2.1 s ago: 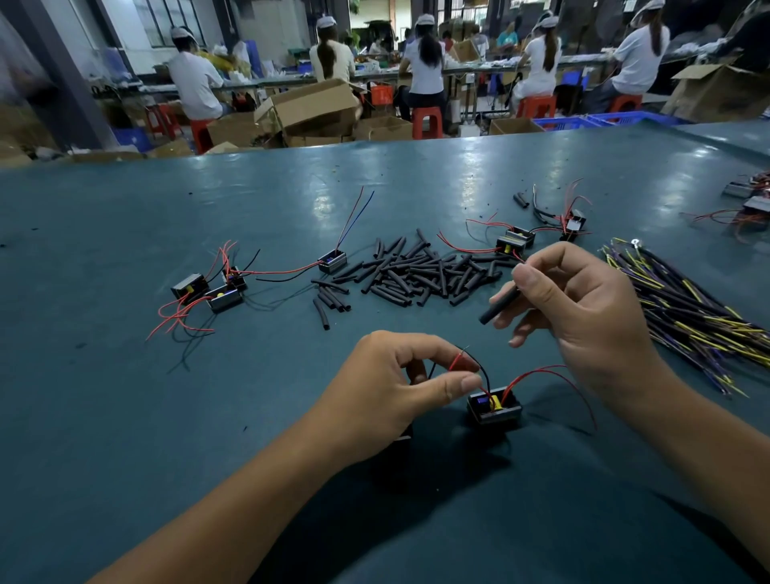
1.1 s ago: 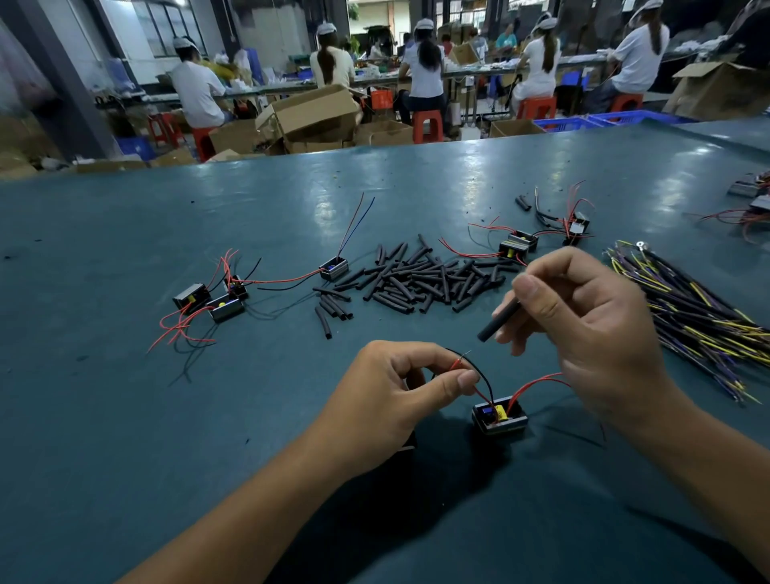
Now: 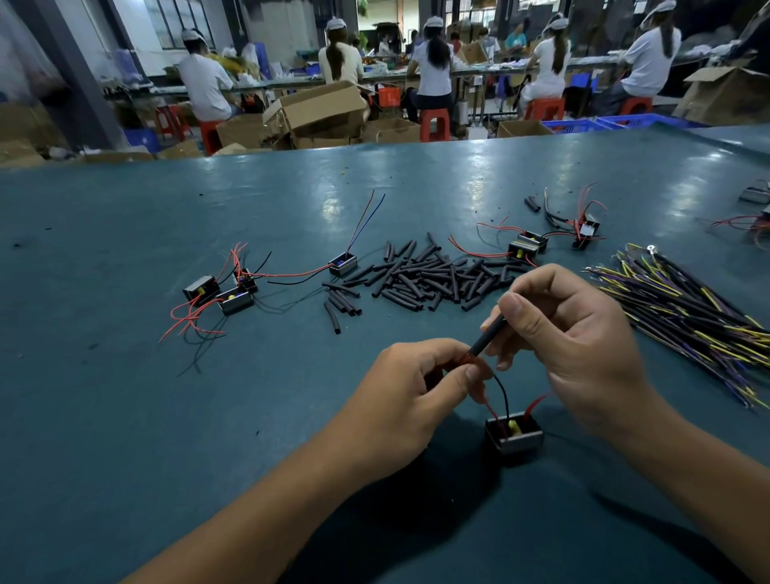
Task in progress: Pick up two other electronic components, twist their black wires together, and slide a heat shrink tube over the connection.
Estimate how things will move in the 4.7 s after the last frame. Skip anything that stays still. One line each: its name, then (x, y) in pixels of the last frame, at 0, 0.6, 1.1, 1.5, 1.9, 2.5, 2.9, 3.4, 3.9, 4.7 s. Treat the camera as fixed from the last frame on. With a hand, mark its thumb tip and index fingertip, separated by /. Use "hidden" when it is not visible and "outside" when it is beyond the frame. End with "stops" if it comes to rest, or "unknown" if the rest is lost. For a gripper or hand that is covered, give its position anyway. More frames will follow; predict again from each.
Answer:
black electronic component with red and black wires: (514, 435) (483, 451) (483, 452) (481, 453) (481, 454) (477, 468) (468, 465) (466, 409) (461, 398) (455, 400)
black electronic component with red and black wires: (413, 437) (407, 436) (395, 442) (396, 441) (408, 448) (415, 436) (418, 434) (412, 402) (423, 406) (409, 402)
black heat shrink tube: (488, 335) (485, 345) (475, 352) (466, 374) (464, 385) (453, 394) (455, 389) (448, 356) (446, 348) (446, 369)
left hand: (477, 366)/(489, 381) (472, 376)/(471, 348) (453, 426)/(441, 409) (439, 428)/(430, 410) (441, 433)/(435, 412) (415, 452)/(407, 411) (461, 401)/(447, 388) (410, 411)/(418, 389) (460, 355)/(451, 360) (390, 304)/(394, 311)
right hand: (506, 297)/(505, 303) (498, 307)/(499, 311) (469, 364)/(461, 357) (454, 388)/(458, 389) (449, 402)/(460, 399) (434, 416)/(462, 419) (450, 428)/(482, 407) (475, 421)/(470, 396) (469, 405)/(454, 376) (470, 334)/(472, 341)

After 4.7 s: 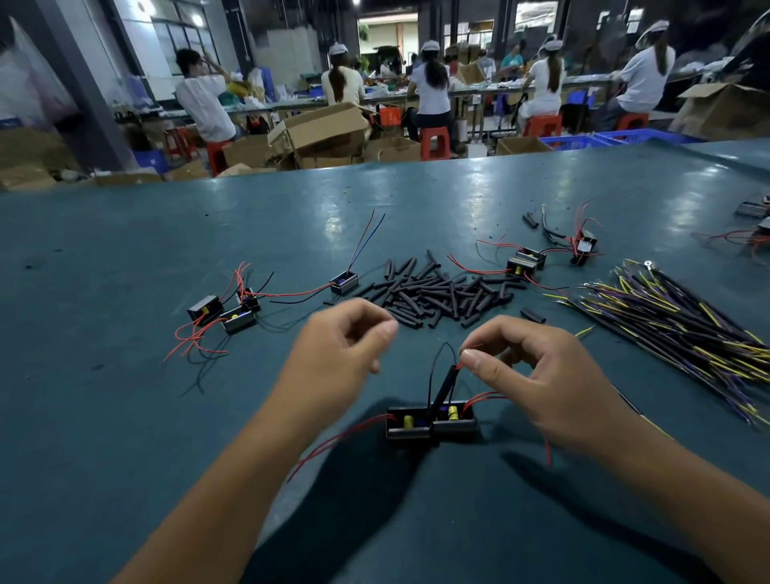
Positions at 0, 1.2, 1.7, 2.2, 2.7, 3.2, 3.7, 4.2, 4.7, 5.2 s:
black electronic component with red and black wires: (408, 425) (408, 425) (411, 427) (426, 423) (430, 422) (431, 424) (431, 425) (426, 423) (425, 422) (415, 426)
black heat shrink tube: (444, 390) (444, 386) (445, 385) (454, 384) (457, 385) stops
black heat shrink tube: hidden (489, 330) (508, 339) (498, 337) (509, 330) (519, 314) (514, 316) (515, 314) (493, 324) (474, 343)
left hand: (389, 325)/(393, 333) (447, 304)/(443, 325) (449, 352)/(462, 357) (470, 351)/(480, 362) (478, 351)/(489, 366) (473, 354)/(481, 368) (478, 355)/(487, 363) (472, 356)/(484, 365) (461, 371)/(479, 359) (440, 414)/(453, 366)
right hand: (466, 356)/(468, 362) (479, 331)/(491, 339) (491, 334)/(468, 326) (483, 341)/(466, 329) (488, 334)/(487, 336) (512, 309)/(514, 304) (507, 310)/(514, 309) (508, 307)/(514, 308) (494, 319)/(488, 303) (476, 343)/(477, 321)

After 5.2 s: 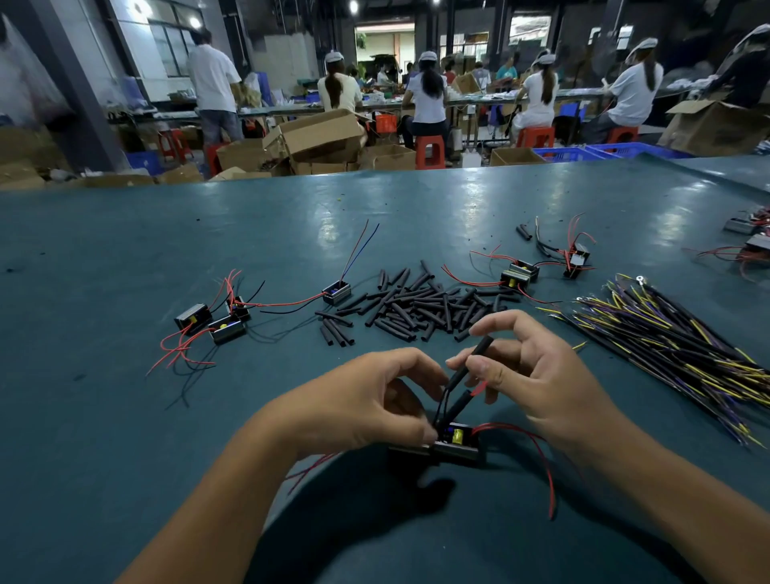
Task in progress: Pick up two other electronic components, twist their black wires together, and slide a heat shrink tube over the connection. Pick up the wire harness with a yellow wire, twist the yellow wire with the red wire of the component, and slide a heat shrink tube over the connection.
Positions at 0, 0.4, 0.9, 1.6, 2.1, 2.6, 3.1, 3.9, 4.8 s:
black electronic component with red and black wires: (457, 443) (454, 446) (454, 448) (460, 447) (440, 418) (431, 410) stops
black electronic component with red and black wires: (409, 450) (408, 451) (406, 452) (419, 434) (398, 410) (381, 413) (381, 413) (381, 413) hidden
black heat shrink tube: (455, 408) (448, 408) (448, 415) (455, 413) (428, 383) (415, 371) (415, 371) (415, 371) hidden
black heat shrink tube: (469, 362) (452, 383) (446, 399) (444, 399) (418, 371) (401, 366) (399, 380) (416, 353) (416, 353)
black wire harness with yellow wire: hidden hidden hidden hidden hidden (649, 305) (621, 262) (523, 355) (528, 374)
left hand: (434, 434)/(448, 385) (440, 446)/(449, 384) (441, 435)/(449, 389) (446, 465)/(445, 401) (420, 426)/(413, 384) (380, 298)/(366, 301) (401, 324)/(403, 330) (509, 420)/(507, 434) (479, 380)/(471, 408)
right hand: (472, 363)/(472, 339) (453, 387)/(452, 380) (439, 409)/(444, 404) (544, 333)/(546, 340) (643, 324)/(672, 315) (635, 325)/(655, 315) (618, 265)/(623, 263) (529, 310)/(511, 302) (497, 361)/(489, 369)

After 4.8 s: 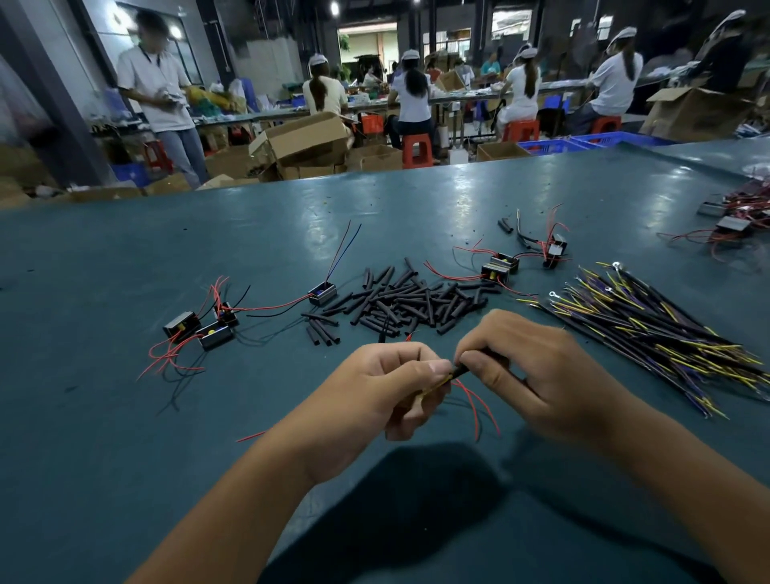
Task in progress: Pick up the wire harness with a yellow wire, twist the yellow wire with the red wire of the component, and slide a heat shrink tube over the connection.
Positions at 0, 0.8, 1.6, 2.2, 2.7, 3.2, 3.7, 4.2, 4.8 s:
black wire harness with yellow wire: (493, 359) (498, 348) (506, 356) (516, 345) (511, 370) (507, 380) (497, 381) (492, 401) (485, 417)
left hand: (447, 367)/(440, 394) (448, 363)/(448, 389) (438, 338)/(438, 346) (442, 347)/(437, 365) (450, 359)/(447, 378) (472, 360)/(464, 354) (454, 348)/(455, 359) (450, 346)/(460, 363) (464, 364)/(467, 365)
right hand: (465, 348)/(460, 357) (463, 359)/(457, 357) (463, 343)/(458, 350) (476, 329)/(467, 343) (469, 342)/(471, 355) (474, 333)/(465, 342) (459, 341)/(460, 350) (458, 349)/(466, 360) (467, 354)/(469, 361)

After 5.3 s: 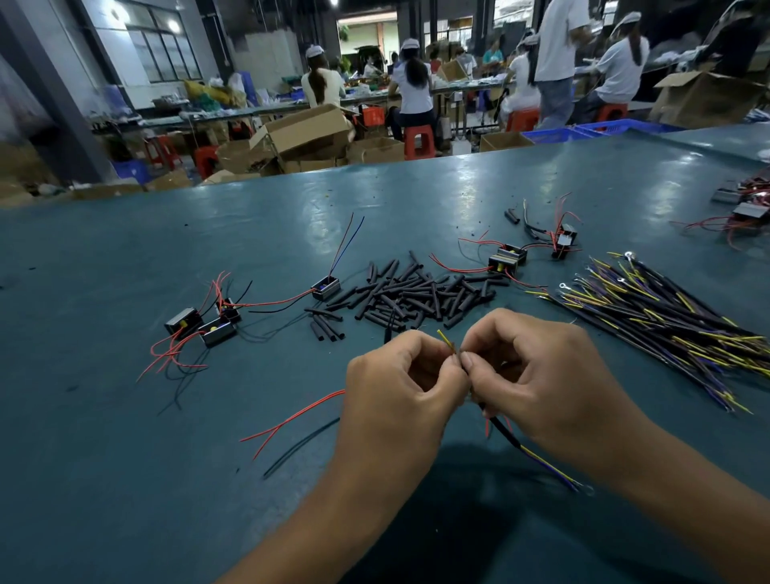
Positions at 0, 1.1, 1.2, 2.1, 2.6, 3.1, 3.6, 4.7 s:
black wire harness with yellow wire: (493, 418) (512, 385) (513, 381) (533, 390) (546, 392) (540, 396) (534, 392) (536, 388)
left hand: (462, 359)/(466, 371) (461, 344)/(459, 364) (462, 342)/(463, 359) (460, 355)/(469, 382) (450, 346)/(458, 357) (456, 346)/(467, 339) (448, 349)/(458, 355) (463, 357)/(473, 374)
right hand: (461, 356)/(468, 364) (472, 344)/(473, 349) (472, 338)/(476, 347) (467, 351)/(476, 365) (475, 352)/(488, 364) (470, 349)/(475, 359) (462, 345)/(473, 362) (475, 351)/(479, 362)

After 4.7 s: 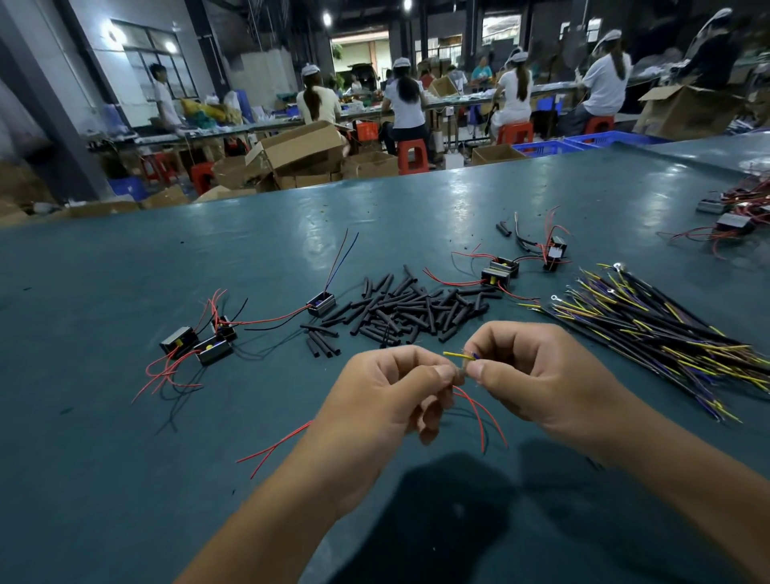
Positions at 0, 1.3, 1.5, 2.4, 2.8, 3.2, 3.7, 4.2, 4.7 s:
black wire harness with yellow wire: (527, 403) (539, 411) (532, 408) (533, 412) (542, 413) (541, 427) (517, 372) (538, 410) (543, 424)
left hand: (455, 374)/(465, 391) (449, 368)/(454, 371) (448, 375)/(450, 376) (435, 363)/(440, 371) (448, 360)/(451, 341) (449, 358)/(449, 365) (457, 384)/(459, 393) (447, 364)/(453, 364) (449, 365)/(451, 372)
right hand: (467, 368)/(471, 378) (469, 369)/(476, 383) (458, 371)/(474, 384) (467, 369)/(477, 378) (468, 366)/(485, 373) (468, 371)/(492, 380) (462, 377)/(468, 380) (468, 366)/(479, 377) (464, 378)/(477, 383)

